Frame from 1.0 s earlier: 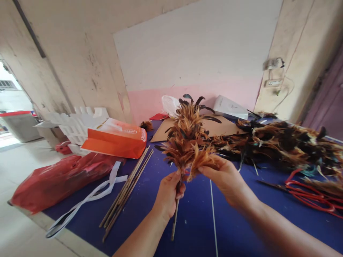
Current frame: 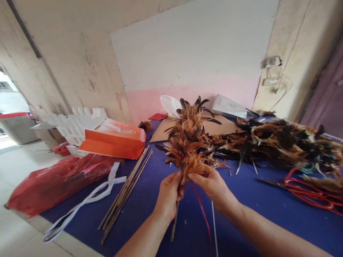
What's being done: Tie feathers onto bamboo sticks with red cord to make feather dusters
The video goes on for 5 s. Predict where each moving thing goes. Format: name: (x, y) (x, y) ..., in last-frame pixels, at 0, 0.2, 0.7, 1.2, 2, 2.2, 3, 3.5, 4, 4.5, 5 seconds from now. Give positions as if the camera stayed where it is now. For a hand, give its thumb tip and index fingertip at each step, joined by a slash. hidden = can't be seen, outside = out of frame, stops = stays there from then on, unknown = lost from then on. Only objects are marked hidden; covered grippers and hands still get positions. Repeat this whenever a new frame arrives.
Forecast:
feather duster on bamboo stick: (188, 143) (187, 144) (193, 144) (188, 143) (185, 141) (191, 140) (203, 143) (206, 139) (200, 142) (192, 142) (187, 140)
short red tying cord: (201, 206) (215, 205) (212, 210) (208, 216) (189, 175) (185, 179) (189, 187) (195, 187) (200, 186) (199, 179) (207, 184)
left hand: (182, 170)/(185, 181) (182, 170)/(184, 179) (185, 171)/(189, 183) (184, 170)/(183, 185) (182, 173)/(185, 176) (183, 175)/(186, 181) (187, 179)/(187, 190) (187, 183)/(194, 183) (185, 175)/(186, 179) (183, 174)/(182, 181) (182, 173)/(181, 177)
right hand: (189, 174)/(189, 172) (190, 175)/(187, 173) (190, 173)/(188, 173) (185, 177)/(186, 179) (188, 180)/(187, 186) (187, 183)/(189, 195) (181, 209)/(181, 217) (192, 179)/(195, 190) (194, 173)/(192, 180) (202, 170)/(204, 180) (212, 169)/(214, 171)

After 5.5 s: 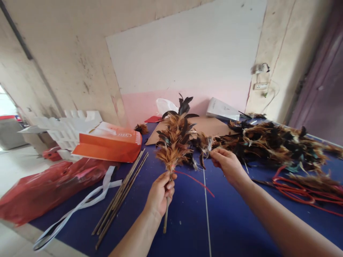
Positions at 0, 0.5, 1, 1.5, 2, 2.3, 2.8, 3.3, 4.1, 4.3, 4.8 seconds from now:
feather duster on bamboo stick: (175, 143) (178, 143) (185, 144) (186, 143) (189, 142) (187, 141) (192, 142) (189, 142) (209, 149) (194, 146) (202, 149)
short red tying cord: (196, 180) hidden hidden hidden hidden hidden (200, 199) (191, 195) (176, 187) (173, 185) hidden
small grey-brown feather tuft: (206, 145) (181, 165) (185, 166) (185, 166) hidden hidden hidden hidden hidden hidden hidden
left hand: (171, 173)/(172, 174) (175, 173)/(176, 175) (179, 173)/(180, 178) (179, 173)/(182, 177) (179, 173)/(182, 179) (177, 172)/(180, 179) (181, 175)/(184, 182) (179, 176)/(180, 175) (189, 186)/(189, 193) (181, 177)/(183, 186) (183, 185)/(187, 191)
right hand: (211, 153)/(212, 159) (184, 177)/(184, 181) (183, 176)/(185, 179) (182, 175)/(185, 176) (184, 174)/(183, 176) (182, 173)/(181, 176) (185, 173)/(184, 173) (182, 175)/(183, 184) (179, 189)/(180, 194) (171, 220)/(175, 223) (188, 186)/(188, 194)

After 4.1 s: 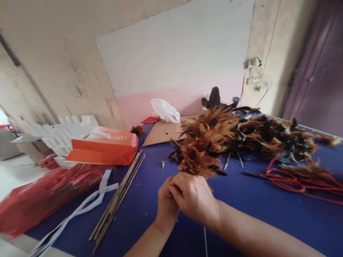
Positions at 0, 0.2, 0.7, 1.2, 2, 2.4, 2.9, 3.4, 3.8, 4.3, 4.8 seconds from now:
feather duster on bamboo stick: (201, 146) (187, 144) (194, 147) (196, 144) (181, 144) (177, 146) (166, 142) stops
short red tying cord: (166, 187) (163, 186) hidden hidden (174, 176) (176, 180) (178, 170) stops
fluffy orange-brown feather tuft: hidden hidden hidden hidden hidden hidden (215, 143) (215, 143) (215, 143) (214, 130) (205, 149)
black feather clump: hidden hidden hidden hidden hidden hidden hidden hidden hidden (214, 145) (213, 168)
left hand: (183, 184)/(183, 191) (174, 176)/(177, 185) (176, 184)/(181, 190) (178, 187)/(183, 191) (172, 173)/(173, 184) (171, 172)/(173, 182) (163, 168)/(163, 176) (164, 169)/(164, 174) (165, 168)/(168, 176) stops
right hand: (173, 188)/(174, 193) (164, 219)/(169, 222) (183, 184)/(183, 193) (183, 183)/(183, 193) (180, 177)/(180, 183) (180, 181)/(181, 188) (218, 156)/(218, 158) (224, 143)/(222, 143) (211, 140)/(209, 137) (217, 126)/(215, 127) (212, 154)/(213, 153)

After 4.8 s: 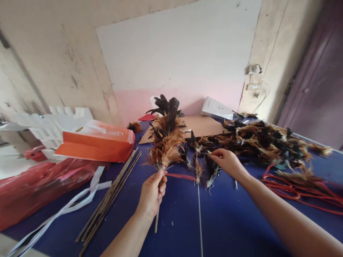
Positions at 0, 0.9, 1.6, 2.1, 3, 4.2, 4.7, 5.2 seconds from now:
feather duster on bamboo stick: (166, 143) (172, 142) (178, 141) (180, 140) (183, 139) (199, 148) (195, 140) (202, 144)
short red tying cord: (181, 176) (181, 176) hidden hidden hidden hidden (166, 176) hidden
fluffy orange-brown feather tuft: (204, 151) (185, 152) (180, 160) (181, 160) (181, 161) hidden hidden hidden
black feather clump: (212, 171) (221, 165) stops
left hand: (164, 169)/(167, 176) (169, 171)/(171, 180) (172, 173)/(176, 182) (173, 174)/(177, 184) (176, 176)/(180, 181) (179, 187)/(181, 196) (179, 182)/(179, 193) (180, 183)/(180, 194)
right hand: (211, 156)/(212, 156) (190, 161)/(193, 165) (179, 170)/(181, 175) (179, 171)/(182, 175) (181, 172)/(184, 174) (172, 198)/(172, 202) (185, 176)/(187, 189) (185, 182)/(182, 186)

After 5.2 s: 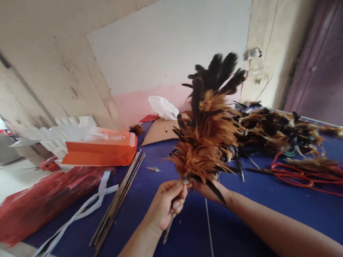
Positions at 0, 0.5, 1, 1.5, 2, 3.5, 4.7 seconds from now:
feather duster on bamboo stick: (203, 139) (183, 142) (192, 143) (190, 140) (191, 139) (154, 128) (165, 132)
short red tying cord: hidden hidden hidden hidden hidden (169, 180) (182, 177)
black feather clump: (219, 160) (219, 160) (219, 160) (219, 160) (219, 160) (219, 162) (202, 158)
left hand: (183, 181)/(184, 192) (177, 174)/(176, 185) (184, 179)/(184, 182) (183, 178)/(184, 186) (183, 179)/(184, 190) (160, 170)/(166, 169) (170, 171)/(175, 170)
right hand: (189, 179)/(187, 183) (183, 180)/(183, 186) (180, 175)/(182, 179) (184, 174)/(187, 181) (184, 174)/(185, 176) (225, 165)/(234, 176) (225, 154)/(231, 161)

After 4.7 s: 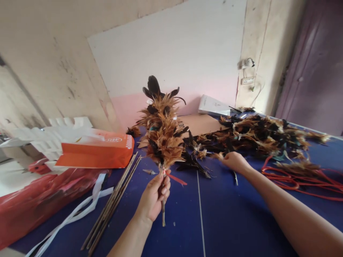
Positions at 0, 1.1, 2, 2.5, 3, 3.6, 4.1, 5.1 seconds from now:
feather duster on bamboo stick: (162, 136) (174, 138) (161, 135) (162, 136) (163, 136) (164, 137) (162, 138) (158, 135)
short red tying cord: (177, 179) hidden (178, 179) (177, 177) (177, 177) (178, 177) (178, 176) (165, 174)
small tan feather tuft: (219, 156) (182, 167) (165, 164) hidden hidden hidden hidden hidden
brown and white feather tuft: hidden hidden hidden hidden hidden (220, 159) (211, 152) (163, 157)
left hand: (165, 173)/(170, 172) (173, 177)/(177, 185) (164, 173)/(166, 181) (165, 172)/(167, 178) (166, 173)/(167, 179) (166, 172)/(168, 179) (163, 173)/(166, 180) (158, 173)/(163, 172)
right hand: (219, 157)/(224, 164) (176, 179)/(177, 178) (250, 145)/(249, 145) (272, 135)/(273, 135) (252, 147)/(253, 149) (221, 154)/(217, 155) (213, 150)/(211, 150) (166, 164)/(167, 169)

